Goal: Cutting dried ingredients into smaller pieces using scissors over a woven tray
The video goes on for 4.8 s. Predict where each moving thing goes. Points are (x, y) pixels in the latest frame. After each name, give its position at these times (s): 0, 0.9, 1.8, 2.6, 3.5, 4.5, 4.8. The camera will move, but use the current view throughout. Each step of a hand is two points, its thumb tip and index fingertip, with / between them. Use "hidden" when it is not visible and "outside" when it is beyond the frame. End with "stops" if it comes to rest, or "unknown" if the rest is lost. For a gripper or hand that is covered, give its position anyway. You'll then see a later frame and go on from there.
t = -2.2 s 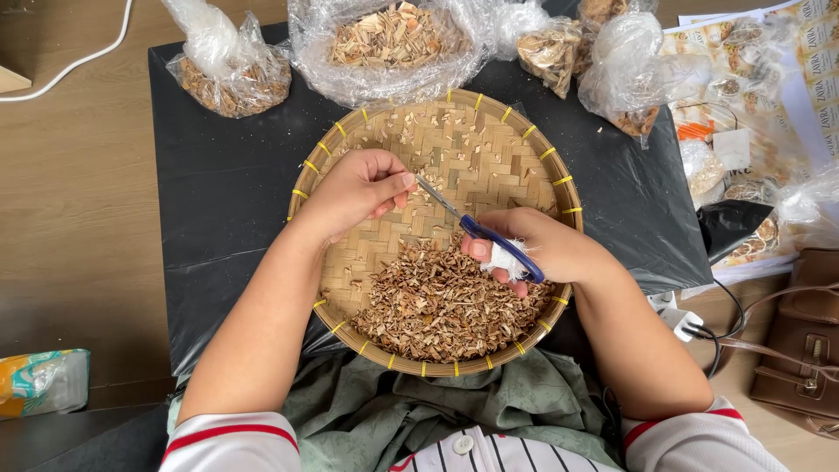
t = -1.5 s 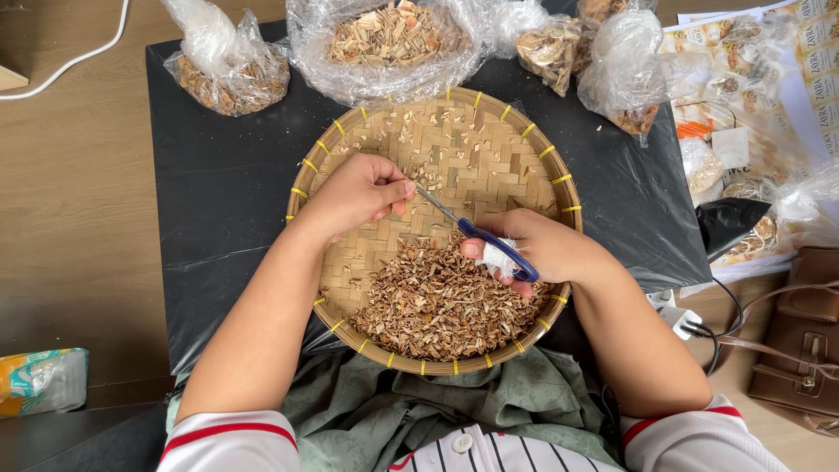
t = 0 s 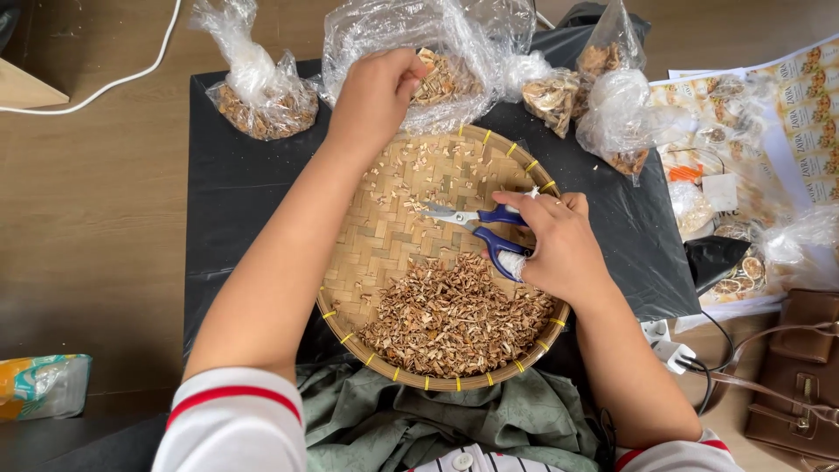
blue-handled scissors: (482, 226) (481, 224) (494, 213) (482, 217) (481, 224) stops
small dried root piece: hidden hidden (405, 137) (422, 188) (426, 195) (434, 203) (430, 201)
left hand: (413, 81)/(419, 80) (403, 93)/(402, 86) (404, 149)/(401, 131) (411, 185)/(417, 175) (420, 195)/(426, 179) (425, 204)/(431, 193) (423, 204)/(428, 191)
right hand: (489, 255)/(496, 198) (488, 253)/(496, 199) (487, 240)/(503, 193) (496, 247)/(501, 207) (484, 252)/(484, 206) (526, 259)/(482, 214) (522, 253)/(485, 211)

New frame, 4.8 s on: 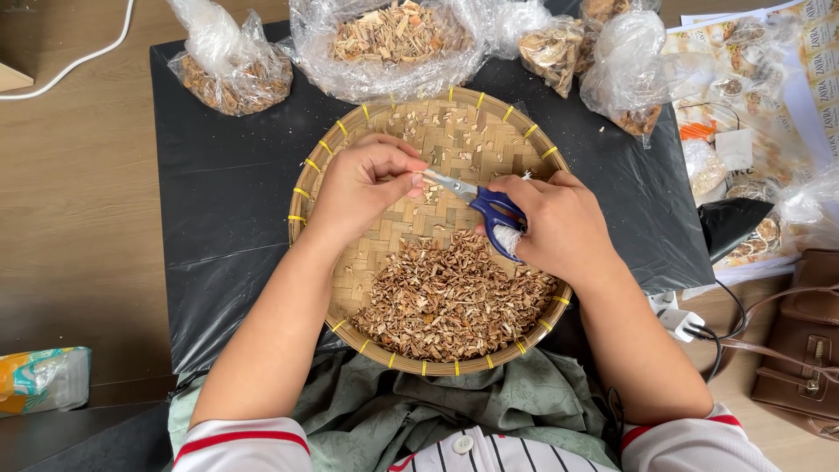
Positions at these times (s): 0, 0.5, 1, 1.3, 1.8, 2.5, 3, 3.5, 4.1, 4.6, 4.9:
blue-handled scissors: (482, 202) (491, 186) (479, 195) (479, 196) (479, 197) (482, 199) (483, 213) stops
left hand: (417, 178)/(422, 164) (407, 170)/(404, 152) (416, 180)/(407, 159) (414, 178)/(402, 160) (411, 173)/(397, 157) (415, 175)/(411, 160) (414, 180)/(413, 177) (411, 181)/(411, 178) (407, 180)/(408, 174) (411, 172)/(411, 168) (415, 180)/(415, 175)
right hand: (527, 229)/(485, 184) (490, 217)/(500, 168) (474, 233)/(485, 174) (473, 235)/(485, 175) (474, 237)/(484, 177) (476, 237)/(487, 190) (474, 239)/(488, 215) (470, 238)/(493, 236) (468, 237)/(496, 238) (473, 246)/(486, 228) (470, 244)/(483, 230)

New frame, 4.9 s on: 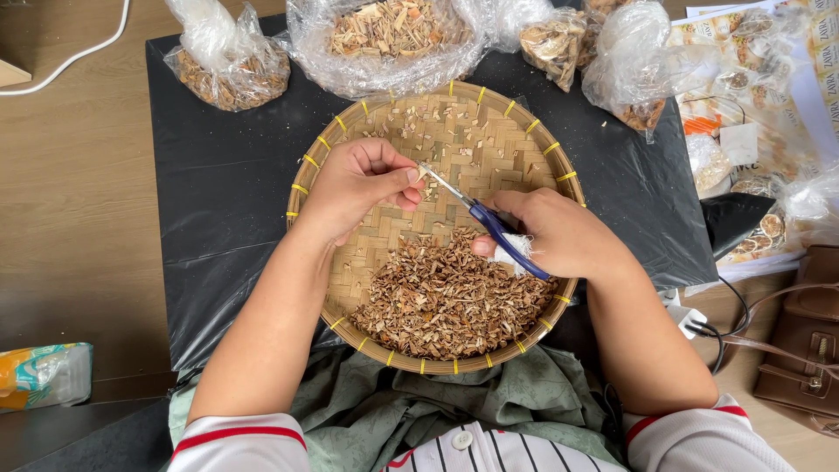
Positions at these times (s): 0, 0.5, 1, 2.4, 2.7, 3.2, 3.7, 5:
small dried root piece: (421, 172) (421, 176) (419, 187) (420, 176) (421, 185) (421, 191) (416, 164) (416, 170)
right hand: (469, 241)/(483, 226) (467, 241)/(486, 234) (473, 241)/(498, 246) (469, 242)/(486, 238) (472, 242)/(496, 248) (474, 250)/(499, 256) (473, 247)/(487, 238) (465, 248)/(483, 237)

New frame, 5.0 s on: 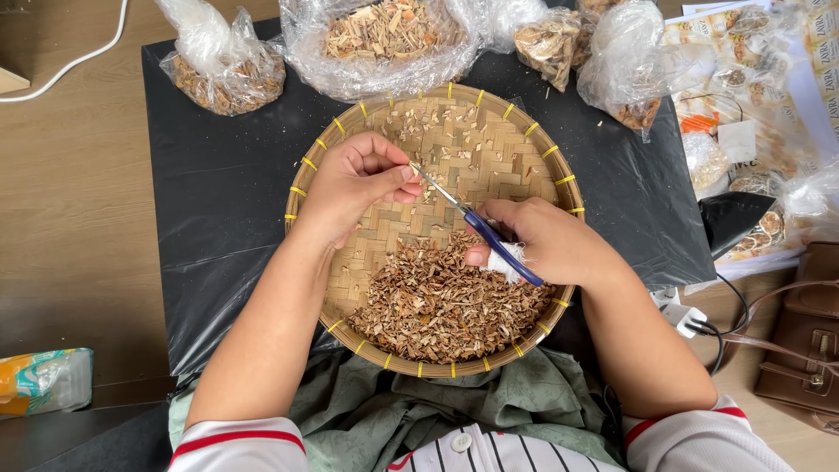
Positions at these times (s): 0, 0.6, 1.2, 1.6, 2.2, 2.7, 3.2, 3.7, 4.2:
left hand: (407, 170)/(405, 159) (410, 176)/(405, 165) (412, 185)/(410, 172) (411, 185)/(409, 170) (406, 184)/(406, 166) (408, 177)/(403, 158) (414, 187)/(412, 166) (406, 173)/(407, 158) (410, 176)/(394, 157)

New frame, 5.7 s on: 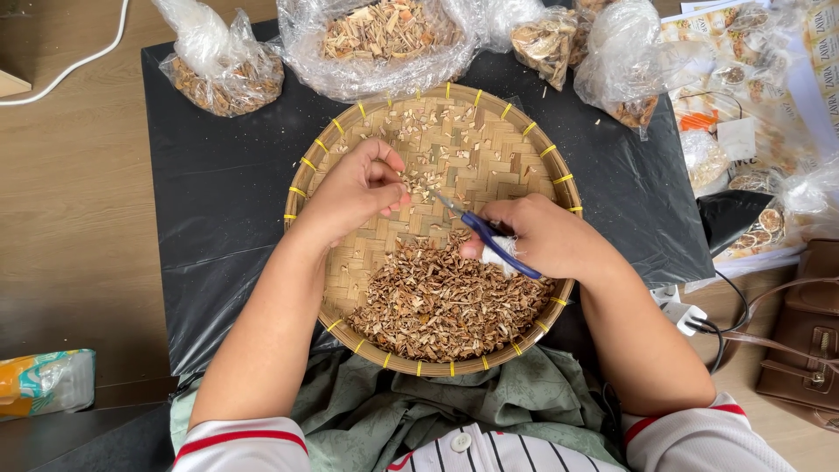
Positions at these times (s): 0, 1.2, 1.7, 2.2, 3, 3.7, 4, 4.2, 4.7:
blue-handled scissors: (475, 223) (482, 197) (482, 198) (481, 198) (482, 196) (484, 199) (484, 200) (483, 199) (501, 175)
small dried root piece: hidden hidden hidden (379, 36) (379, 89) hidden hidden hidden hidden
left hand: (402, 192)/(399, 167) (387, 44)/(393, 40) (397, 26)/(406, 16) (376, 65)/(378, 46) (380, 101)/(382, 79) (376, 76)/(376, 64) (364, 71)/(372, 67) (368, 62)/(372, 67) (380, 98)/(375, 59)
right hand: (460, 241)/(486, 245) (485, 235)/(502, 172) (485, 233)/(502, 174) (482, 232)/(499, 174) (479, 230)/(497, 171) (488, 234)/(503, 177) (488, 234)/(503, 177) (486, 233)/(502, 178) (490, 217)/(516, 160)

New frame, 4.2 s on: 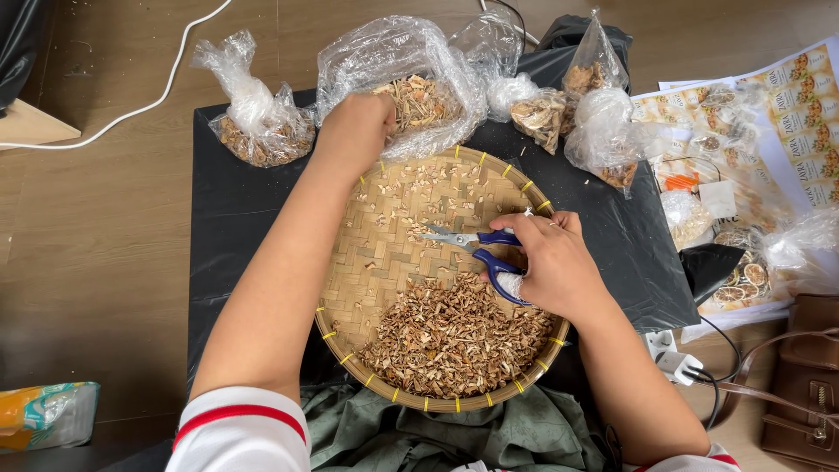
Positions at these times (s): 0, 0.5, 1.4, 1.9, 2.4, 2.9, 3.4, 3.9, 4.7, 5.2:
blue-handled scissors: (478, 246) (494, 225) (477, 240) (477, 243) (479, 242) (480, 239) (478, 238) (474, 243) (471, 259) (474, 262)
small dried root piece: hidden (392, 151) (429, 208) (426, 212) (409, 199) (416, 204) (420, 203) (422, 216) (424, 226) (421, 227)
left hand: (381, 129)/(385, 133) (392, 159)/(389, 129) (427, 224)/(434, 197) (424, 225)/(428, 200) (407, 202)/(413, 183) (407, 204)/(412, 193) (415, 210)/(407, 192) (422, 227)/(412, 213) (417, 229)/(419, 233) (413, 232)/(415, 236)
right hand: (482, 277)/(496, 228) (485, 262)/(507, 213) (475, 275)/(492, 229) (477, 281)/(491, 243) (477, 274)/(490, 239) (478, 271)/(492, 234) (474, 277)/(491, 228) (471, 280)/(487, 234) (469, 284)/(482, 264) (469, 280)/(482, 269)

